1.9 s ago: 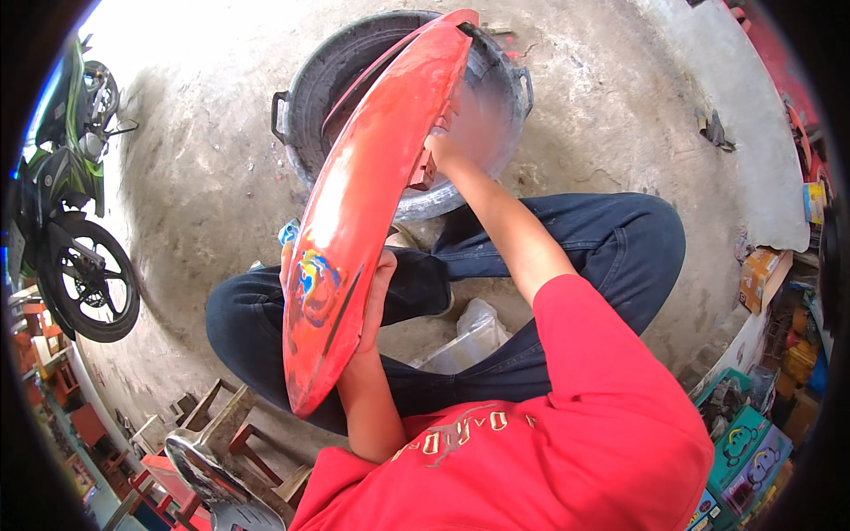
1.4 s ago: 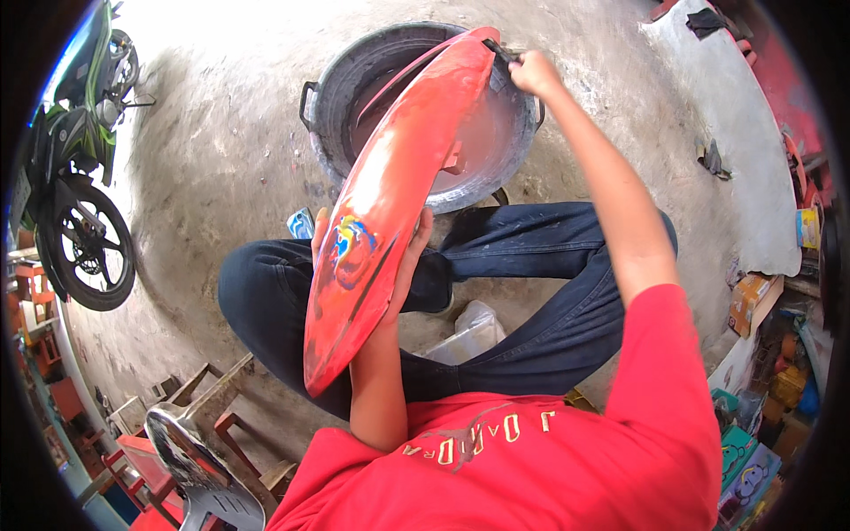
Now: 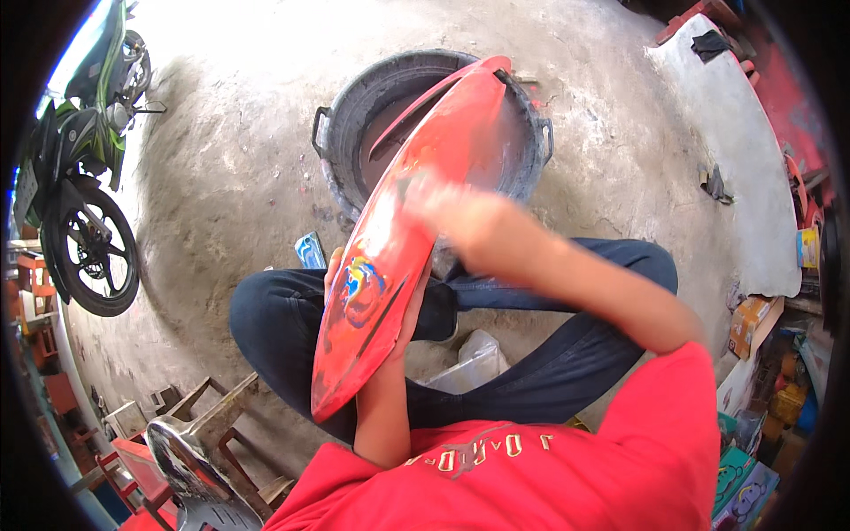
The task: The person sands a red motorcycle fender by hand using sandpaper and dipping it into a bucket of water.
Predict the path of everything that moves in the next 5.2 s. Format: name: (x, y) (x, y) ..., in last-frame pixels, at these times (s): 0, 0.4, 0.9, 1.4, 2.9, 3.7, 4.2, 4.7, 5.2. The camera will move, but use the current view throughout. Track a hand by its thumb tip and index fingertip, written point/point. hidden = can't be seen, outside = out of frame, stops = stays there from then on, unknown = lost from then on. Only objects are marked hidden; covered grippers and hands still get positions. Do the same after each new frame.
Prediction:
piece of gray sandpaper: (422, 192) (378, 273) (399, 227) (432, 189) (412, 141) (416, 168) (409, 158) (391, 259) (412, 181)
right hand: (442, 242)/(407, 219) (417, 314)/(387, 287) (425, 278)/(401, 247) (446, 246)/(428, 215) (426, 173)/(404, 151) (426, 207)/(403, 170) (440, 188)/(412, 157) (433, 265)/(394, 255) (442, 197)/(430, 169)

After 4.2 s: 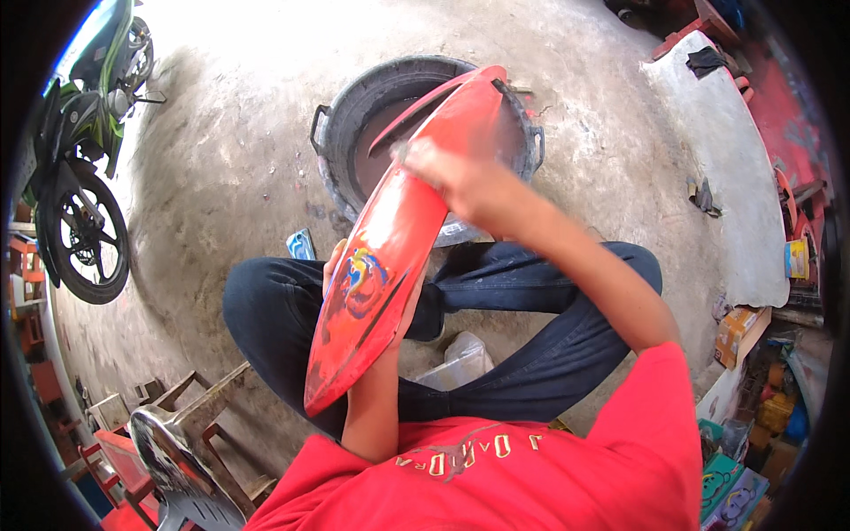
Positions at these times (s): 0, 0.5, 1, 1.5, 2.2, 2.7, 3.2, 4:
piece of gray sandpaper: (409, 154) (389, 249) (412, 176) (432, 170) (405, 196) (382, 297) (398, 259) (405, 299)
left hand: (334, 250)/(367, 221) (337, 254)/(366, 226) (337, 251)/(368, 225) (335, 260)/(364, 233) (366, 251)/(369, 227) (332, 253)/(360, 234) stops
right hand: (438, 185)/(412, 154) (429, 257)/(392, 245) (440, 193)/(430, 165) (431, 177)/(442, 162) (440, 229)/(400, 197) (413, 314)/(360, 302) (426, 290)/(384, 268) (424, 319)/(387, 287)

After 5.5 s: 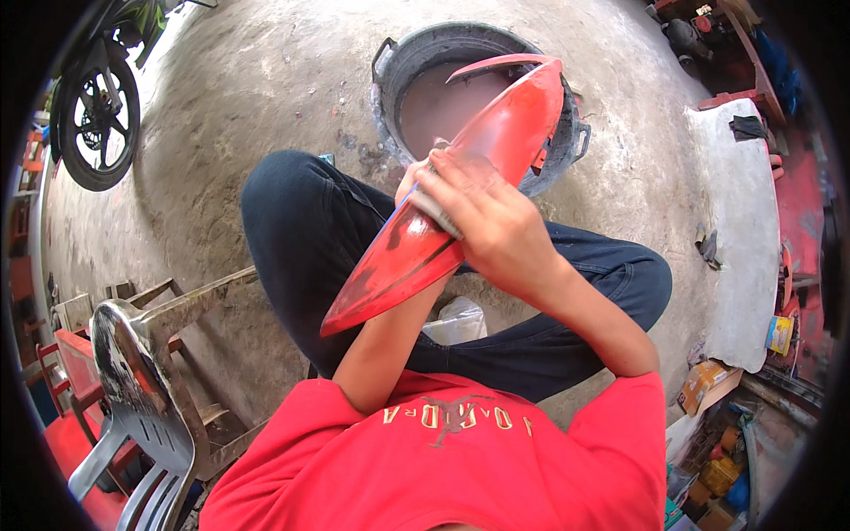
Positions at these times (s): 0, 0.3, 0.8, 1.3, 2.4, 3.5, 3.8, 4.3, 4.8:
red motorcycle fender: (458, 179) (460, 165) (465, 163) (483, 152) (465, 150) (467, 150) (460, 149) (442, 146) (447, 146)
piece of gray sandpaper: (433, 203) (464, 164) (478, 163) (464, 188) (415, 235) (424, 240) (442, 235) (447, 215) (481, 147)
left hand: (416, 164)/(451, 153) (446, 118)/(492, 115) (432, 109)/(480, 112) (461, 117)/(509, 114) (421, 139)/(465, 129) (423, 144)/(464, 131) (411, 130)/(459, 118) (393, 135)/(435, 118) (397, 131)/(448, 116)
right hand: (446, 223)/(423, 180) (468, 205)/(442, 165) (493, 187)/(474, 136) (481, 211)/(455, 167) (426, 268)/(394, 245) (442, 264)/(413, 244) (454, 272)/(424, 247) (457, 241)/(428, 214) (486, 181)/(469, 151)

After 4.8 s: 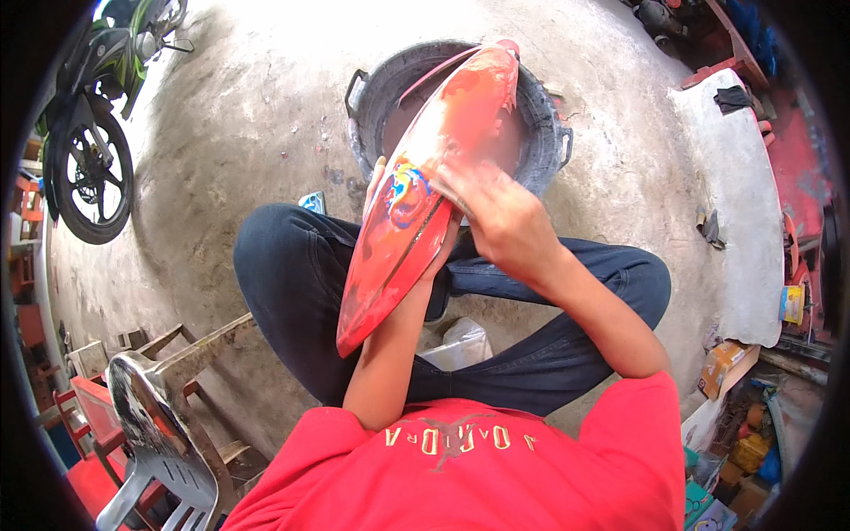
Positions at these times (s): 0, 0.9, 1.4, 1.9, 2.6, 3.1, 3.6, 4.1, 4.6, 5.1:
red motorcycle fender: (421, 179) (434, 171) (438, 171) (430, 167) (439, 172) (441, 171) (433, 175) (425, 173) (436, 172) (439, 171)
piece of gray sandpaper: (452, 178) (468, 158) (454, 185) (415, 245) (480, 145) (452, 208) (408, 273) (438, 180) (473, 137) (416, 255)
left hand: (371, 171)/(417, 149) (381, 173)/(420, 152) (389, 172)/(429, 151) (385, 167)/(425, 156) (384, 176)/(429, 155) (394, 172)/(437, 156) (382, 167)/(432, 153) (370, 176)/(405, 161) (389, 172)/(433, 152) (387, 167)/(440, 151)
right hand: (462, 212)/(440, 185) (465, 210)/(441, 184) (456, 226)/(433, 194) (433, 271)/(397, 255) (471, 183)/(455, 155) (459, 239)/(434, 211) (430, 286)/(403, 262) (443, 212)/(422, 184) (472, 176)/(459, 147) (438, 251)/(409, 234)

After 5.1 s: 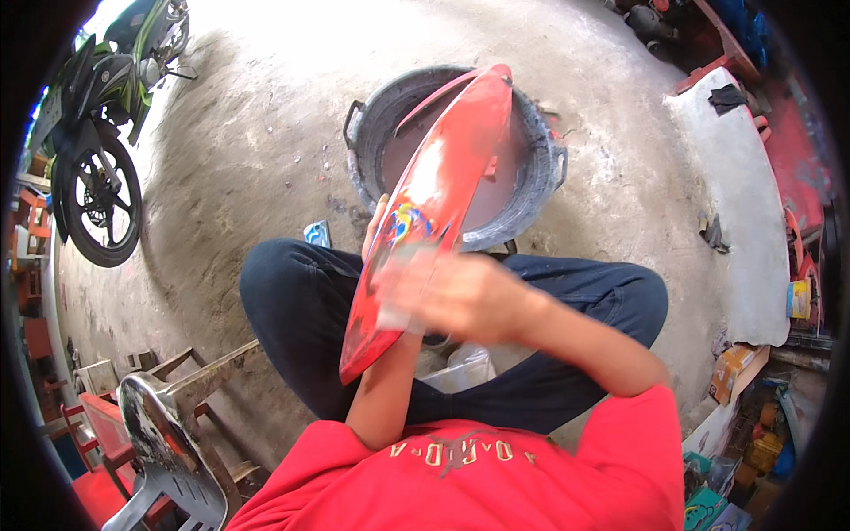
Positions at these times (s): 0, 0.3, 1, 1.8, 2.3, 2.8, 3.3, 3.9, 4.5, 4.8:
red motorcycle fender: (425, 202) (418, 204) (418, 212) (421, 212) (417, 208) (412, 209) (399, 214) (397, 213) (406, 215) (410, 215)
piece of gray sandpaper: (404, 285) (416, 241) (421, 211) (427, 203) (403, 275) (390, 312) (427, 264) (410, 301) (394, 319) (396, 307)
left hand: (375, 200)/(425, 182) (378, 208)/(411, 187) (378, 211)/(406, 191) (385, 216)/(408, 202) (378, 215)/(408, 198) (373, 220)/(403, 196) (352, 207)/(391, 185) (354, 216)/(392, 188) (367, 215)/(400, 193) (384, 232)/(404, 204)
right hand: (425, 281)/(397, 266) (426, 275)/(399, 257) (417, 273)/(388, 253) (432, 270)/(400, 248) (427, 300)/(396, 284) (422, 317)/(386, 298) (433, 306)/(405, 284) (430, 316)/(398, 293) (428, 323)/(388, 306) (420, 313)/(386, 290)

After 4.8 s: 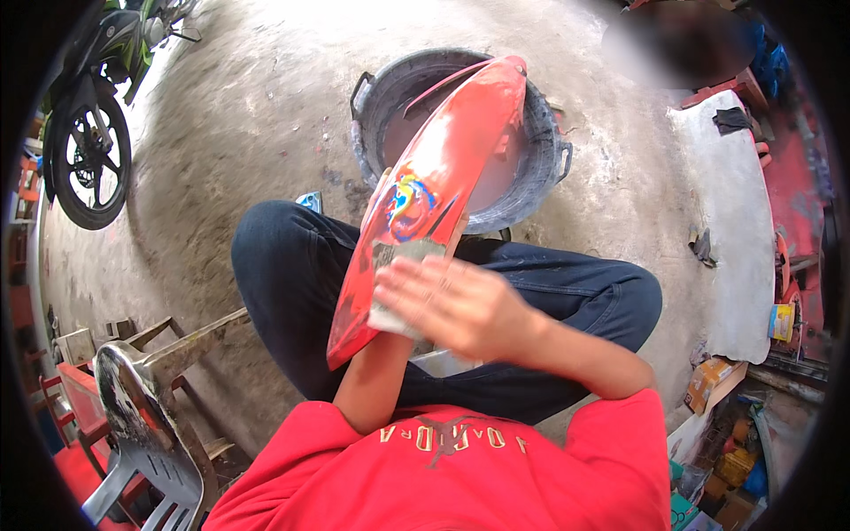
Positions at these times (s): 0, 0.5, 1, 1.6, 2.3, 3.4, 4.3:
red motorcycle fender: (420, 190) (421, 186) (420, 188) (417, 190) (425, 184) (428, 188) (430, 175)
piece of gray sandpaper: (404, 281) (423, 233) (460, 180) (438, 184) (413, 253) (420, 238) (449, 172)
left hand: (391, 204)/(414, 178) (377, 184)/(413, 164) (378, 194)/(405, 173) (375, 190)/(409, 167) (382, 181)/(423, 164) (368, 192)/(418, 177) (360, 196)/(406, 175)
right hand: (427, 290)/(396, 262) (431, 275)/(407, 252) (451, 223)/(435, 193) (448, 231)/(418, 211) (435, 265)/(410, 242) (439, 262)/(408, 232) (460, 203)/(433, 178)

